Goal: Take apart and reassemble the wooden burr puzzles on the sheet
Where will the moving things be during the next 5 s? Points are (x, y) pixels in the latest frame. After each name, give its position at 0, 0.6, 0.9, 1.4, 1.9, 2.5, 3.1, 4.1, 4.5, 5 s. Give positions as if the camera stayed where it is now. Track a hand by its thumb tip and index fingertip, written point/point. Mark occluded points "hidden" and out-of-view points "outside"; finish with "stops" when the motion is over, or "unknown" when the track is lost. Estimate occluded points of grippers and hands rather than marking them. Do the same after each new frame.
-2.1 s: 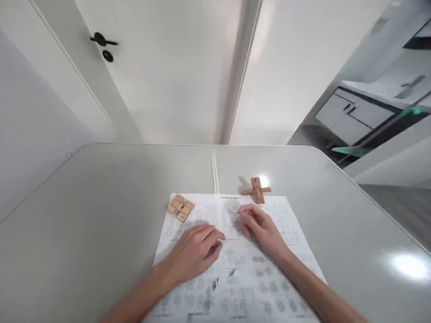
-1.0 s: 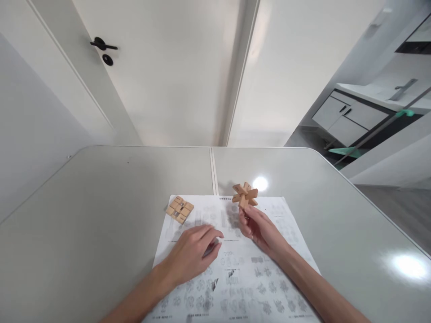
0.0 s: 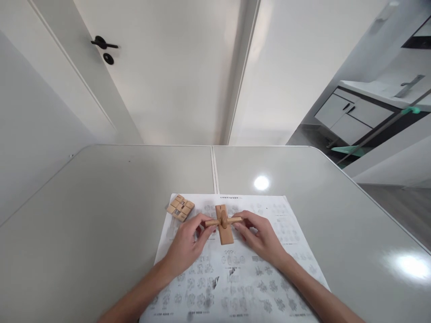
flat wooden plank with closed oval slot: (224, 222) (219, 226) (218, 228) (218, 231) (219, 230) (217, 230) (213, 231) (225, 222) (228, 226) (228, 226)
flat notched wooden plank marked 1: (224, 224) (219, 229) (219, 231) (218, 232) (220, 233) (219, 232) (214, 230) (229, 228) stops
flat notched wooden plank marked 3: (224, 220) (219, 225) (219, 226) (218, 229) (219, 229) (221, 230) (214, 230) (228, 220) stops
left hand: (213, 225)/(214, 228) (224, 251)/(212, 204) (224, 252)/(214, 206) (222, 254)/(218, 213) (223, 254)/(220, 213) (225, 256)/(219, 211) (224, 252)/(217, 210) (212, 224)/(216, 223) (216, 227)/(218, 227) (215, 227)/(215, 225)
right hand: (235, 224)/(230, 224) (233, 230)/(227, 232) (233, 230)/(225, 230) (233, 232)/(225, 231) (232, 233)/(228, 232) (229, 237)/(229, 240) (231, 235)/(232, 234) (238, 233)/(234, 215) (230, 253)/(228, 212) (229, 251)/(231, 212)

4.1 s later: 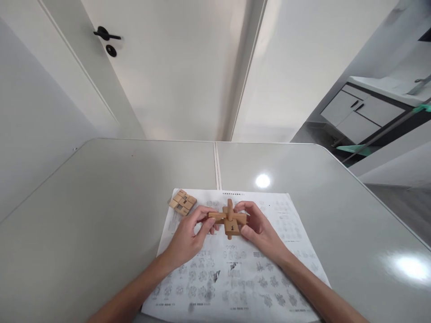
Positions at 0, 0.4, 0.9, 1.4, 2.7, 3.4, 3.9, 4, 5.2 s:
flat wooden plank with closed oval slot: (227, 217) (230, 221) (230, 221) (233, 227) (226, 222) (220, 208) (226, 217) (227, 218) (233, 229)
flat notched wooden plank marked 1: (231, 223) (230, 224) (231, 225) (233, 230) (231, 230) (223, 220) (228, 225) (230, 227) (230, 233)
flat notched wooden plank marked 3: (230, 215) (231, 218) (231, 217) (233, 222) (244, 221) (226, 229) hidden hidden hidden
left hand: (214, 218)/(218, 218) (217, 222)/(220, 221) (216, 222)/(217, 220) (217, 226)/(221, 227) (212, 226)/(219, 225) (206, 214)/(207, 212) (211, 220)/(214, 219) (213, 221)/(215, 220) (218, 225)/(220, 229)
right hand: (240, 228)/(236, 211) (231, 247)/(230, 207) (230, 245)/(233, 207) (236, 252)/(235, 208) (244, 229)/(236, 203) (225, 245)/(219, 213) (230, 252)/(232, 199) (231, 254)/(230, 204) (233, 246)/(226, 218)

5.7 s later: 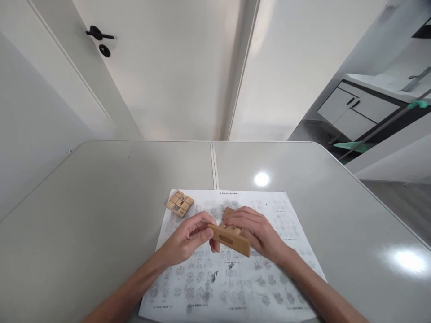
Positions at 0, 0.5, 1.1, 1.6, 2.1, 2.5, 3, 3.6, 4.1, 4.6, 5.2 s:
flat wooden plank with closed oval slot: (229, 239) (212, 209) (213, 219) (211, 218) (213, 223) (208, 222) (203, 221) (196, 219) (184, 226) stops
flat notched wooden plank marked 1: (230, 223) (225, 225) (225, 225) (225, 225) (222, 224) (213, 231) (206, 238) (204, 233) (192, 238) stops
flat notched wooden plank marked 3: (229, 214) (236, 209) (239, 214) (234, 224) (227, 223) (219, 220) (212, 231) (209, 237) (197, 252) stops
left hand: (214, 231)/(215, 235) (204, 218)/(202, 218) (209, 230)/(214, 218) (207, 229)/(210, 218) (217, 238)/(219, 217) (211, 240)/(228, 216) (211, 236)/(226, 219) (213, 236)/(218, 212) (174, 195)/(178, 190) (178, 197)/(179, 198) (179, 198)/(178, 203)
right hand: (237, 227)/(222, 226) (238, 212)/(238, 210) (241, 215)/(237, 205) (236, 218)/(233, 210) (230, 228)/(223, 219) (228, 236)/(218, 229) (232, 227)/(222, 223) (228, 235)/(216, 227) (230, 233)/(217, 231) (220, 246)/(217, 239) (222, 244)/(212, 243)

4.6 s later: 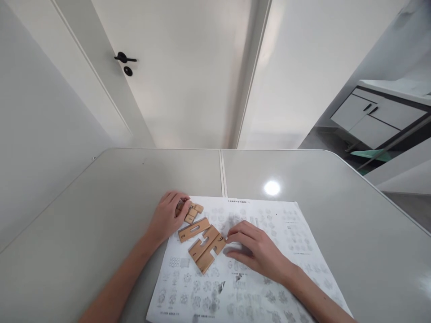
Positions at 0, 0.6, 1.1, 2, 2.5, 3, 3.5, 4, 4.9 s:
left hand: (188, 202)/(189, 203) (189, 202)/(189, 208) (176, 194)/(177, 201) (178, 195)/(177, 202) (178, 196)/(178, 203) (179, 197)/(178, 202) (179, 197)/(179, 203) (179, 197)/(179, 203) (183, 224)/(187, 200)
right hand: (229, 253)/(226, 246) (231, 251)/(221, 250) (239, 228)/(235, 233) (242, 223)/(244, 235) stops

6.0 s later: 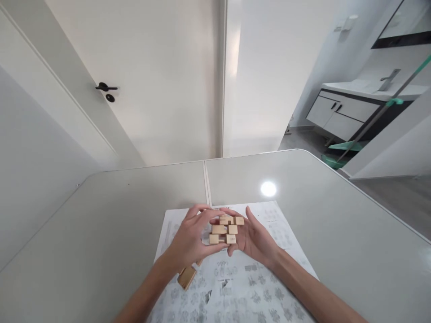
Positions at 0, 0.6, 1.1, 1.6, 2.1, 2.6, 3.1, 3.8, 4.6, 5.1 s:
pale notched wooden stick marked 1: (224, 230) (230, 219) (224, 227) (215, 239) (216, 243) (209, 235) (213, 236) (216, 245) (230, 248) (214, 228)
pale notched wooden stick marked 2: (222, 239) (228, 227) (236, 220) (239, 218) (249, 225) (250, 228) (249, 231) (247, 254) (252, 254) (251, 245)
pale notched wooden stick: (232, 220) (234, 212) (234, 209) (234, 204) (234, 206) (233, 208) (233, 211) (225, 234) (224, 235) (226, 223)
left hand: (223, 242)/(223, 216) (220, 229)/(218, 219) (220, 232)/(215, 229) (210, 221)/(217, 224) (217, 227)/(225, 230) (208, 219)/(216, 225) (215, 224)/(224, 226) (205, 220)/(222, 225) (223, 240)/(223, 239) (212, 225)/(213, 232)
right hand: (244, 207)/(219, 211) (239, 204)/(224, 206) (238, 204)/(226, 204) (239, 203)/(230, 210) (240, 204)/(232, 214) (239, 206)/(232, 218) (238, 207)/(230, 221) (231, 232)/(226, 250) (231, 231)/(227, 253) (232, 224)/(233, 233)

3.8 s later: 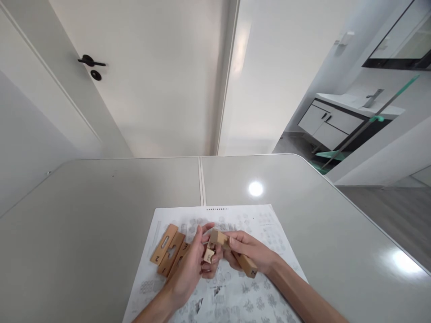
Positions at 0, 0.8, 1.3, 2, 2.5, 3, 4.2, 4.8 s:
pale notched wooden stick marked 1: (210, 251) (227, 255) (210, 232) (215, 237) (219, 241) (219, 239) (220, 242) (199, 220)
pale notched wooden stick marked 2: (245, 263) (250, 262) (249, 252) (250, 256) (251, 258) (240, 252) (239, 256) (229, 225)
pale notched wooden stick: (222, 240) (220, 241) (223, 227) (224, 230) (222, 232) (217, 235) (216, 236) (198, 219)
left hand: (201, 224)/(218, 228) (220, 247)/(220, 246) (209, 229)/(208, 237) (216, 236)/(215, 223) (225, 247)/(220, 224) (227, 250)/(217, 226) (230, 256)/(217, 225) (210, 228)/(203, 214)
right hand: (229, 239)/(222, 257) (229, 237)/(223, 260) (230, 228)/(230, 238) (233, 232)/(226, 236) (229, 235)/(225, 238) (228, 225)/(229, 235) (224, 228)/(228, 240) (234, 215)/(224, 215)

